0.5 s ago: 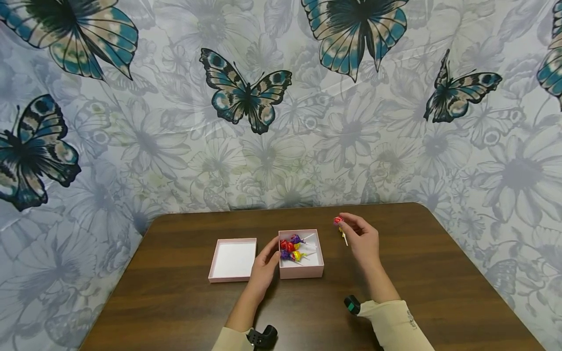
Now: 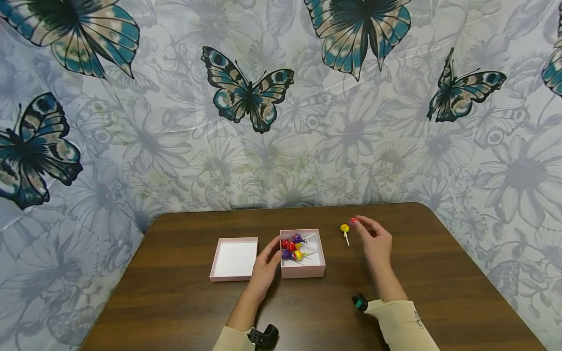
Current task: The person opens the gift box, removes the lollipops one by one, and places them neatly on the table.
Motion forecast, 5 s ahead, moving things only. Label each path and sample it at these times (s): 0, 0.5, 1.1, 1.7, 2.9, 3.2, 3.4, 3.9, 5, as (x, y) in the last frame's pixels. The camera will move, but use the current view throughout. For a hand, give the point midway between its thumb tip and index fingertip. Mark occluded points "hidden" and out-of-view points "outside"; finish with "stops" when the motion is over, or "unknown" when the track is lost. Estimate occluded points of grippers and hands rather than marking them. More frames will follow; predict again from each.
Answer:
right hand: (357, 220) (367, 222) (365, 224) (365, 227) (363, 230) (363, 230) (364, 230) (364, 231) (354, 221)

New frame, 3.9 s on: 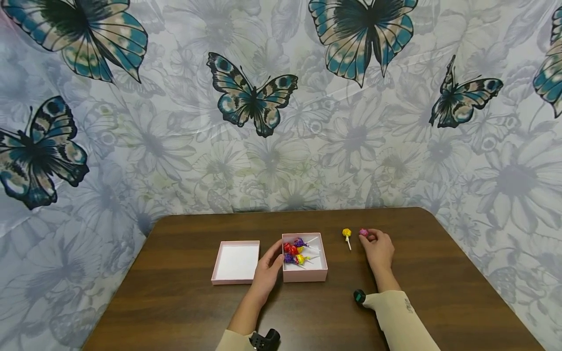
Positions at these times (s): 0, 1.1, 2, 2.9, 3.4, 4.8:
right hand: (366, 235) (356, 226) (328, 231) (313, 234) (307, 237) (300, 242)

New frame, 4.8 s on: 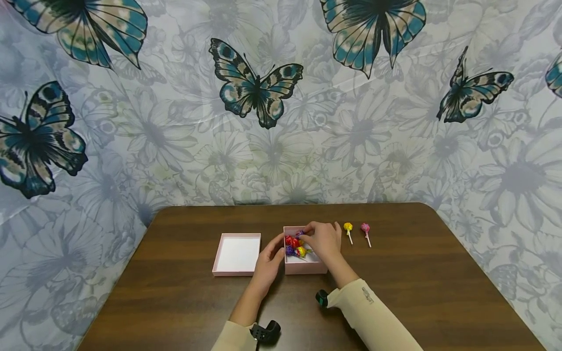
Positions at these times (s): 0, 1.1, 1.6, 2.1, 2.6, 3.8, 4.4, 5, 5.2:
purple lollipop: (299, 235) (299, 234) (299, 233) (300, 232) (302, 230) (313, 219) (326, 219) (344, 217) (349, 216)
right hand: (301, 236) (299, 237) (300, 236) (302, 235) (304, 232) (314, 219) (328, 219) (346, 217) (353, 216)

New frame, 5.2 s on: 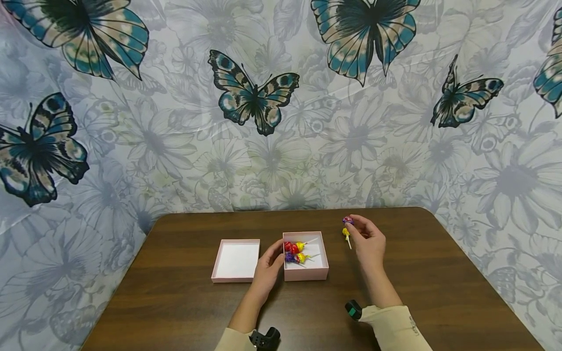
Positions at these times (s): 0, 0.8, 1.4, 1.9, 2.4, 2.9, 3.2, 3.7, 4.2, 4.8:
purple lollipop: (347, 220) (370, 223) (377, 226) (377, 228) stops
right hand: (350, 220) (373, 223) (380, 226) (381, 228) (380, 229) (379, 232) (381, 233) (382, 234) (382, 232) (366, 219)

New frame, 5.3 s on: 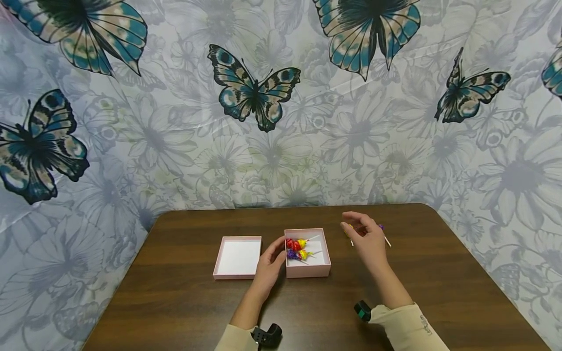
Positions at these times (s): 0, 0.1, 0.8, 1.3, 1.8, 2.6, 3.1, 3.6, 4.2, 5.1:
yellow lollipop with red label: (304, 254) (304, 254) (304, 254) (304, 254) (302, 254) (302, 254) (302, 254) (302, 252) (300, 248) (310, 233)
right hand: (344, 221) (336, 224) (312, 242) (304, 250) (300, 254) (301, 256) (301, 258) (301, 257) (297, 250) (310, 232)

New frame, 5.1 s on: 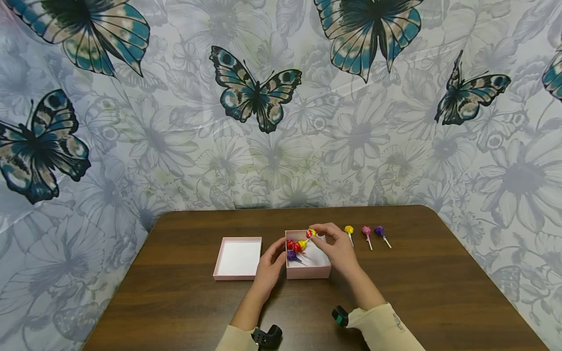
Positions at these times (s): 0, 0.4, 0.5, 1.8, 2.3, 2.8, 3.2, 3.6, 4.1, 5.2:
yellow lollipop with red label: (311, 234) (323, 232) (328, 233) (392, 230) (401, 233) (384, 232) (384, 232) (393, 231) stops
right hand: (311, 233) (323, 232) (330, 233) (395, 230) (405, 233) (395, 232) (384, 231) (394, 230) (397, 230) (380, 241)

